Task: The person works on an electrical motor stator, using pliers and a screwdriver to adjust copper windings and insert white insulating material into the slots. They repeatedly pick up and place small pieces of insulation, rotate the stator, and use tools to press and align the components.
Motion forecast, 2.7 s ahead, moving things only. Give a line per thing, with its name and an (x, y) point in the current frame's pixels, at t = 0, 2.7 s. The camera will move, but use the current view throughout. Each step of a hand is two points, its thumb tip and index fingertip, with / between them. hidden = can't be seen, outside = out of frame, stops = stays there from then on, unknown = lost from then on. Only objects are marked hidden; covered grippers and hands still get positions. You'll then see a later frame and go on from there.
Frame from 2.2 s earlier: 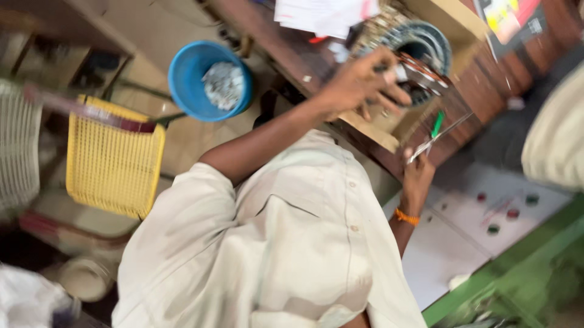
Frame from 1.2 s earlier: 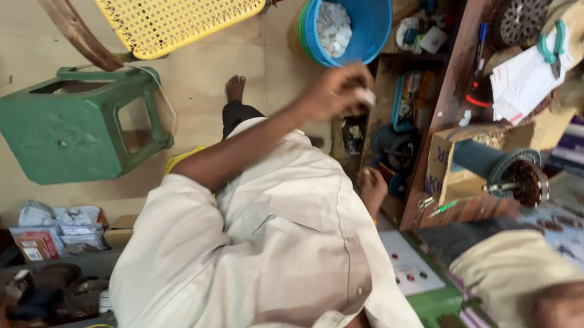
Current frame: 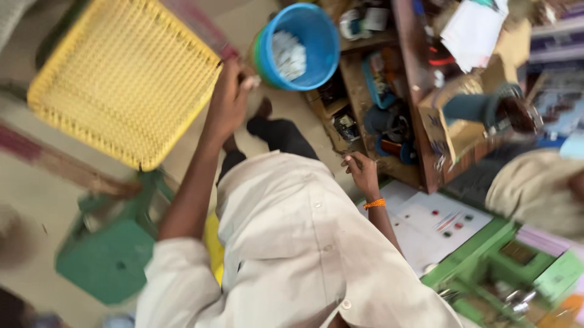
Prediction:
small white insulation piece: (253, 82) (211, 46)
left hand: (249, 79)/(244, 70) (206, 45)/(212, 42)
right hand: (345, 153)/(342, 154) outside

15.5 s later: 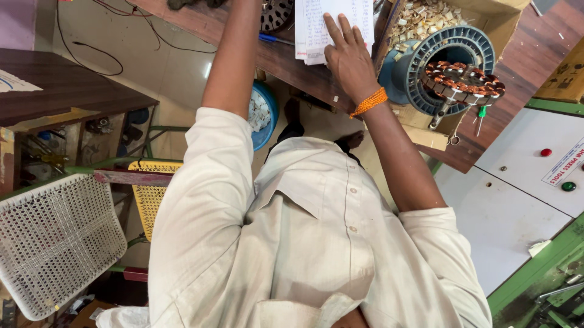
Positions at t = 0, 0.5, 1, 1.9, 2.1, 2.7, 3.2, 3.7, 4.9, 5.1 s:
small white insulation piece: hidden hidden hidden (446, 151) (444, 146) (438, 151) (441, 135) (460, 139) (456, 150) (458, 148)
right hand: (319, 44)/(328, 51) (321, 54)/(329, 56) (383, 125)/(382, 122) (449, 153)/(456, 149) (446, 146)/(452, 142) (442, 144)/(450, 151) (444, 135)/(445, 131) (468, 147)/(470, 140) (455, 145)/(464, 150) (457, 144)/(464, 146)

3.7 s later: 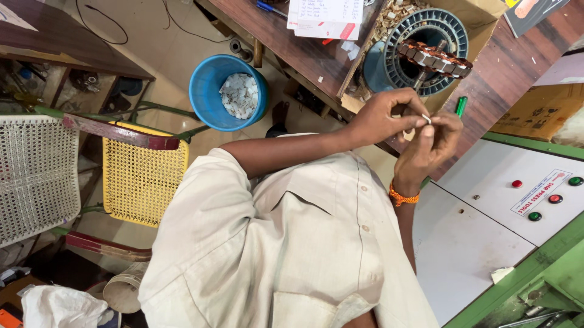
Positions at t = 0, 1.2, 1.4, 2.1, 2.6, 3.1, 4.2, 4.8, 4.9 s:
copper-wound motor stator: (434, 59) (434, 59) (434, 59) (434, 59) (434, 59) (434, 59) (435, 46) (411, 69) (412, 68)
small white insulation piece: (426, 119) (421, 130) (423, 127) hidden hidden hidden (442, 70) (417, 116) (408, 114)
left hand: (422, 122)/(425, 118) (421, 127)/(418, 124) (421, 125)/(416, 120) (413, 119)/(413, 110) (404, 119)/(403, 108) (395, 121)/(401, 112) (421, 57)/(426, 28) (402, 54)/(396, 39) unknown
right hand: (432, 125)/(435, 122) (422, 129)/(429, 133) (423, 127)/(429, 129) (420, 114)/(421, 113) (404, 115)/(409, 113) (397, 123)/(393, 121) (443, 72)/(448, 70) (419, 114)/(418, 114) (410, 111)/(409, 110)

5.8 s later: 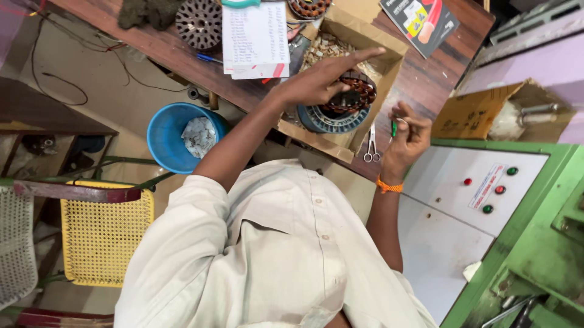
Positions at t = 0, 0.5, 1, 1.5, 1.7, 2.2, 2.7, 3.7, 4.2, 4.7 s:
small white insulation piece: (399, 120) (354, 116) (352, 109) (360, 105) (356, 106) (381, 106) (366, 90) (364, 84) (355, 83) (354, 83)
left hand: (350, 90)/(382, 53) (351, 99)/(362, 68) (352, 98)/(355, 51) (352, 101)/(365, 69) (353, 100)/(365, 84) (356, 97)/(365, 80) (355, 95)/(362, 78) (343, 94)/(357, 78) (336, 96)/(342, 82) (338, 95)/(354, 60)
right hand: (404, 121)/(407, 121) (357, 112)/(361, 114) (354, 107)/(360, 110) (360, 105)/(363, 108) (358, 109)/(361, 112) (377, 107)/(381, 107) (374, 92)/(374, 89) (370, 89)/(375, 86) (362, 88)/(364, 84) (361, 87)/(364, 83)

